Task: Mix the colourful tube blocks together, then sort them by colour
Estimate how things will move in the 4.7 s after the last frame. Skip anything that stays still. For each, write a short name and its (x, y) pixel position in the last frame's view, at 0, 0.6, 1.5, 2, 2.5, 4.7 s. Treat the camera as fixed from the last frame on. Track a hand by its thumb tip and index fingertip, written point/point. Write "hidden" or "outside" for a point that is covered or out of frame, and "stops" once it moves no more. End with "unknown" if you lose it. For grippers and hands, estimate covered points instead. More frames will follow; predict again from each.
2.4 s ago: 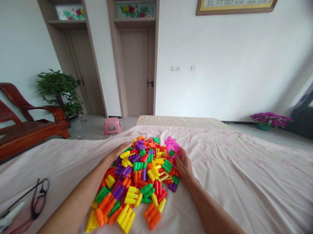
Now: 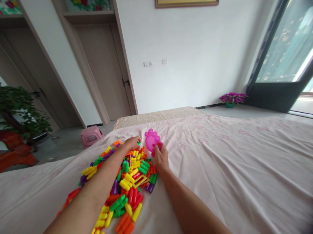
pink paw-shaped plastic dish: (152, 141) (145, 143) (155, 138) (150, 143) (153, 148) hidden
heap of colourful tube blocks: (120, 182) (119, 186) (107, 186) (106, 189) (102, 191) (114, 186)
left hand: (142, 142)/(142, 139) (150, 149)/(151, 143) (147, 190)/(148, 186) (148, 185)/(152, 180) (129, 164)/(130, 161) (70, 198)/(77, 186)
right hand: (156, 144)/(156, 146) (154, 141)/(153, 145) (163, 137)/(163, 142) (154, 144)/(155, 144) (140, 153)/(140, 162) unknown

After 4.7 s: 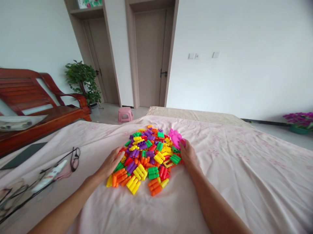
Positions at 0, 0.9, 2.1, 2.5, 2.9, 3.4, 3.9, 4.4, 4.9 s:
pink paw-shaped plastic dish: hidden (167, 133) (203, 143) (202, 145) (188, 172) (156, 150) (126, 138) stops
left hand: (124, 151)/(126, 146) (160, 160)/(164, 147) (119, 139)/(123, 137) (123, 143)/(125, 142) (123, 144)/(124, 142) (120, 141)/(124, 141) stops

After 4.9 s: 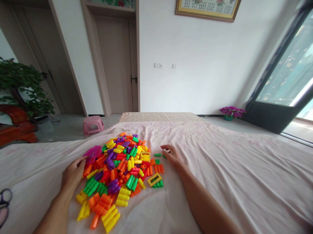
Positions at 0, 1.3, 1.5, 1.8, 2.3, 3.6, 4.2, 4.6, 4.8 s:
green tube block: (157, 155) (166, 154) (167, 153) (166, 152) hidden (163, 163) stops
orange tube block: hidden hidden hidden hidden (151, 153) (161, 147) (161, 145) (156, 151) (157, 152)
right hand: (164, 152)/(161, 148) (162, 155)/(159, 150) (166, 155)/(163, 152) (166, 155)/(160, 151) (154, 156)/(151, 151) (167, 148)/(166, 143) (161, 146)/(161, 145) (159, 149)/(155, 149) (147, 149)/(144, 147)

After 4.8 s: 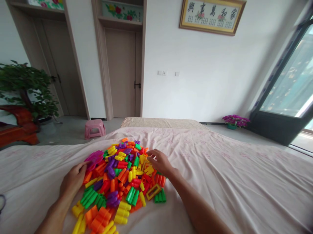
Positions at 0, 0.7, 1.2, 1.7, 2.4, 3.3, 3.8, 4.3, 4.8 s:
yellow tube block: (148, 157) (162, 148) (159, 150) (162, 150) stops
yellow tube block: hidden (153, 158) (153, 158) (153, 158) (152, 158) (167, 152) hidden hidden hidden
left hand: (86, 165)/(89, 163) (85, 165)/(88, 164) (85, 165)/(88, 164) (85, 165)/(88, 164) (85, 165)/(88, 164) (85, 165)/(87, 164) (84, 165)/(86, 162) (83, 162)/(85, 159) (93, 163)/(96, 159)
right hand: (149, 158)/(146, 155) (170, 155)/(164, 151) (160, 155)/(157, 151) (164, 153)/(162, 148) (153, 157)/(152, 153) (167, 152)/(164, 150) (166, 152)/(162, 151) (159, 154)/(156, 152) (156, 158)/(154, 153)

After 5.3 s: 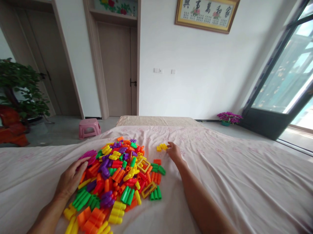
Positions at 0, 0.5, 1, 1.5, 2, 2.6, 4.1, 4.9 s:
yellow tube block: hidden (141, 159) (136, 163) (167, 146) (163, 149) (164, 149) hidden hidden
yellow tube block: hidden hidden hidden hidden hidden (137, 165) (166, 147) (166, 148)
right hand: (169, 150)/(168, 143) (147, 160)/(144, 158) (134, 167)/(137, 166) (169, 149)/(167, 148) (168, 151)/(166, 145) (138, 169)/(133, 165) (172, 151)/(168, 147) (135, 176)/(135, 171)

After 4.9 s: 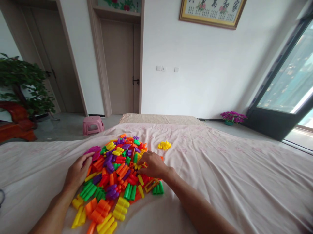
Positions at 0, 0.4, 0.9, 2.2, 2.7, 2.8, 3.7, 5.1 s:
yellow tube block: (139, 166) (150, 148) (173, 145) (171, 144) (171, 144) hidden hidden hidden
yellow tube block: hidden hidden (143, 152) (145, 153) (172, 139) (172, 143) hidden hidden
right hand: (139, 172)/(138, 167) (153, 146)/(150, 148) (176, 147)/(173, 144) (149, 156)/(148, 154) (174, 142)/(174, 140) (176, 143)/(175, 140) (163, 145)/(160, 144) (161, 145)/(159, 144)

